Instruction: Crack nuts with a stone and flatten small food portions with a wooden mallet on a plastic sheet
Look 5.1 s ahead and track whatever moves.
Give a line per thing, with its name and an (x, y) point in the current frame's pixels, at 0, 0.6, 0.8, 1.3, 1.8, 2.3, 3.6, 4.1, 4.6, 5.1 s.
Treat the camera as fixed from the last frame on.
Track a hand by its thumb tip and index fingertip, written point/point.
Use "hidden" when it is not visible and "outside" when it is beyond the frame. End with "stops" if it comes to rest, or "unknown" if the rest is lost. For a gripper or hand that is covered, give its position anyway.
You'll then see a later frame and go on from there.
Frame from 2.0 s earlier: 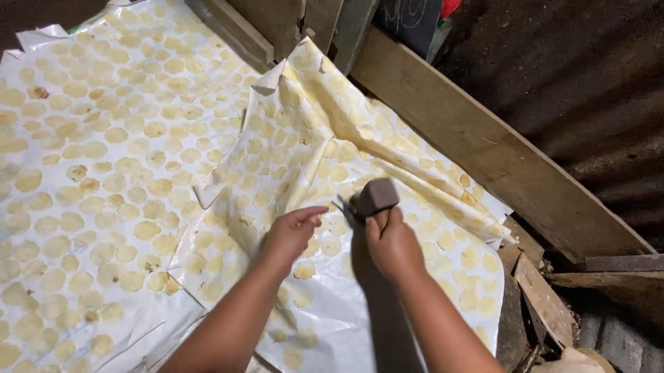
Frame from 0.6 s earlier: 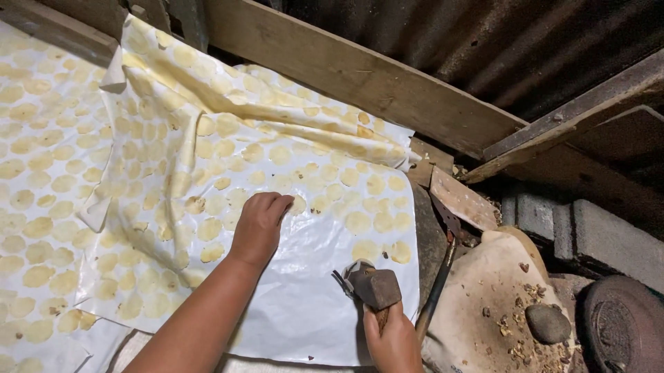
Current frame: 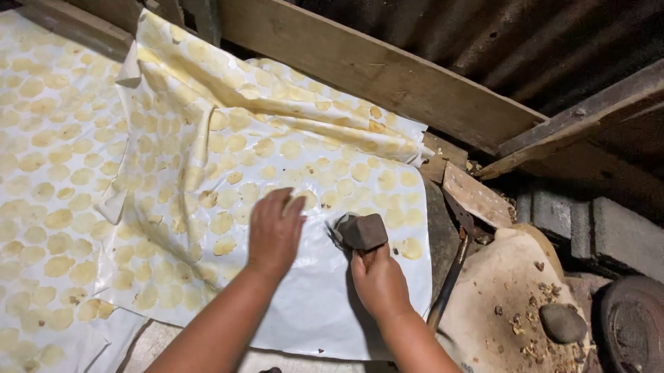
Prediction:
square-headed mallet with wooden handle: (362, 235) (376, 214) (417, 223) (373, 224) (390, 213) (382, 206) (307, 223) (368, 275) (350, 264) (350, 264)
left hand: (302, 214)/(301, 197) (324, 224)/(320, 221) (339, 235)/(341, 232) (273, 208)/(272, 205) (322, 228)/(318, 225) (304, 220)/(310, 210) (246, 205)/(250, 195) (311, 190)/(308, 159) (291, 183)/(277, 137) (334, 286)/(373, 249)
right hand: (357, 259)/(376, 249) (375, 238)/(384, 244) (397, 247)/(402, 238) (371, 247)/(381, 242) (371, 244)/(377, 230) (376, 233)/(381, 237) (310, 247)/(327, 239) (368, 303)/(377, 285) (399, 330)/(403, 296) outside

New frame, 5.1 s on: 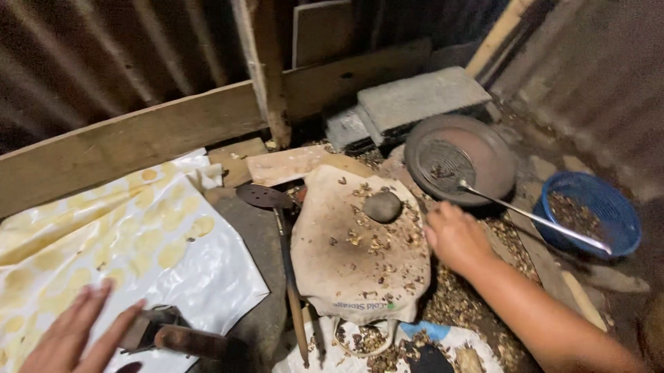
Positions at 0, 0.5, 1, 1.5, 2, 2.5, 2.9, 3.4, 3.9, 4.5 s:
rounded grey stone: (382, 207) (382, 207) (382, 207) (382, 207) (382, 207) (396, 217) (374, 241) (377, 242) (380, 267) (372, 226)
long-handled wire skimmer: (469, 189) (467, 186) (476, 175) (406, 220) (476, 166) (464, 172) stops
left hand: (141, 364)/(143, 309) (424, 302)/(419, 264) (411, 282)/(413, 254) (374, 249)/(328, 211) (358, 253)/(353, 243) (363, 244)/(361, 242) (354, 247)/(351, 241) (359, 244)/(352, 241) (343, 249)/(340, 234) (346, 245)/(344, 239)
right hand: (430, 223)/(431, 218) (544, 243)/(537, 250) (548, 235)/(541, 224) (528, 286)/(502, 256) (461, 207)/(453, 186) (393, 222)/(389, 205) (376, 252)/(365, 233) (379, 252)/(376, 231) (383, 276)/(375, 254) (365, 235)/(363, 214)

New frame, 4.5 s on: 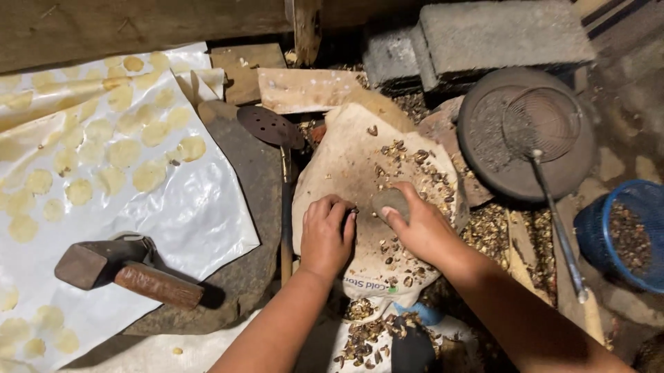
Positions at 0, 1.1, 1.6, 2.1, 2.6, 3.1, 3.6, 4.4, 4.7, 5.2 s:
rounded grey stone: (391, 204) (375, 217) (373, 204) (357, 214) (368, 208) (357, 210) (358, 211) (363, 198) (370, 209) (355, 197)
left hand: (353, 217)/(353, 209) (356, 221)/(348, 215) (338, 226)/(343, 211) (327, 223)/(332, 207) (331, 224)/(330, 214) (340, 240)/(336, 227) (331, 220)/(331, 214) (344, 248)/(340, 242) (341, 210)/(334, 205) (343, 258)/(338, 251)
right hand: (381, 216)/(385, 188) (376, 231)/(373, 198) (368, 218)/(369, 189) (362, 231)/(354, 205) (369, 224)/(361, 194) (361, 226)/(352, 196) (363, 230)/(357, 201) (360, 212)/(359, 183) (374, 226)/(368, 197) (360, 213)/(358, 185)

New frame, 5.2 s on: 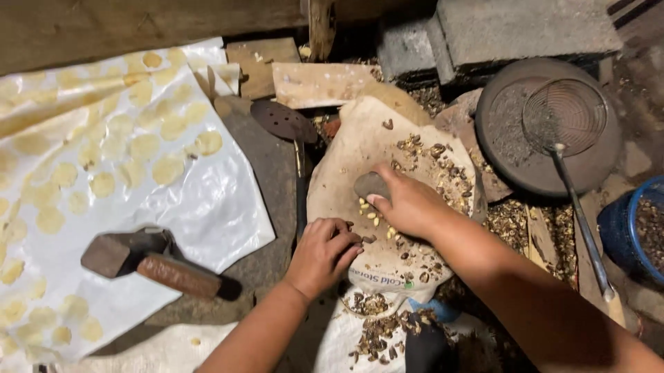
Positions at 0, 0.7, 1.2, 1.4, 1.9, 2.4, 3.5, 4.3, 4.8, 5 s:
rounded grey stone: (372, 188) (356, 193) (363, 179) (367, 190) (369, 188) (362, 186) (370, 201) (379, 197) (391, 192) (416, 188)
left hand: (361, 248)/(356, 241) (347, 222)/(339, 219) (356, 242)/(366, 230) (339, 227)/(347, 209) (323, 197)/(324, 189) (326, 195)/(325, 175) (365, 236)/(361, 225) (361, 203)/(361, 188) (362, 215)/(364, 209) (388, 300)/(386, 294)
right hand: (378, 204)/(376, 175) (364, 209)/(355, 180) (363, 188)/(363, 165) (368, 202)/(366, 174) (372, 205)/(372, 171) (363, 202)/(367, 175) (375, 219)/(371, 187) (386, 209)/(381, 181) (390, 208)/(398, 184) (407, 204)/(410, 174)

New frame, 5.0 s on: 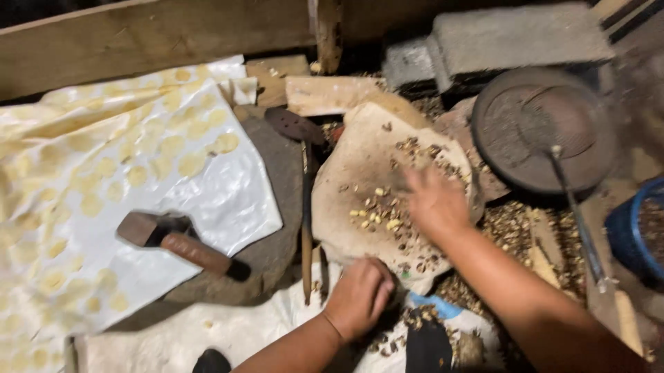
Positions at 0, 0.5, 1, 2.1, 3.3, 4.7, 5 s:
rounded grey stone: (412, 180) (427, 187) stops
handful of pale shelled kernels: (373, 216) (373, 216) (373, 216) (373, 216) (394, 228) (373, 214) (363, 216)
left hand: (384, 281)/(382, 276) (293, 309)/(296, 277) (307, 290)/(310, 281) (345, 292)/(343, 290) (368, 225)/(365, 218) (323, 202)/(336, 208) (357, 221)/(353, 214)
right hand: (404, 195)/(408, 169) (389, 194)/(386, 192) (406, 206)/(404, 201) (396, 230)/(395, 223) (389, 232)/(387, 226) (370, 222)/(368, 218) (371, 217)/(368, 215)

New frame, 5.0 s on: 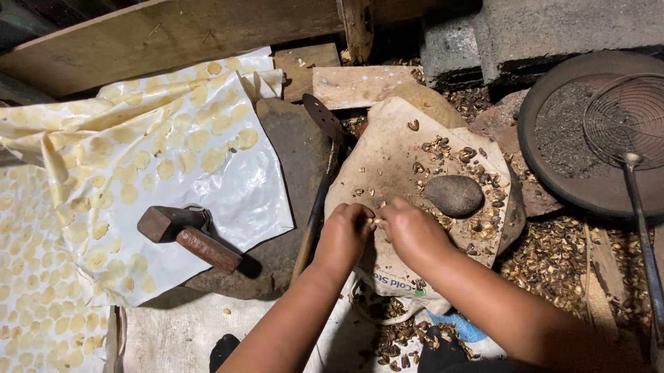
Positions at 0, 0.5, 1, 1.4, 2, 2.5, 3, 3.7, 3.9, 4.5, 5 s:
square-headed mallet with wooden handle: (183, 231) (183, 231) (183, 231) (241, 213) (255, 157) (247, 153) (227, 141) (184, 132) (221, 177) (215, 181) (202, 194)
handful of pale shelled kernels: (377, 222) (379, 246) hidden hidden hidden hidden hidden hidden hidden hidden hidden
left hand: (373, 225)/(369, 218) (379, 228)/(389, 227) outside/(28, 151) (199, 199)/(208, 190) (222, 182)/(223, 171) (220, 178)/(217, 168) (222, 179)/(218, 164) (223, 184)/(215, 169) (206, 187)/(203, 175) (191, 202)/(190, 199) (179, 214)/(175, 198)
right hand: (387, 224)/(384, 221) (392, 236)/(376, 216) (204, 256)/(211, 228) (248, 231)/(267, 227) (264, 174)/(285, 174) (255, 175)/(276, 176) (232, 163)/(261, 164) (199, 164)/(211, 164) (238, 194)/(252, 190) (228, 198)/(248, 197) (214, 209)/(234, 198)

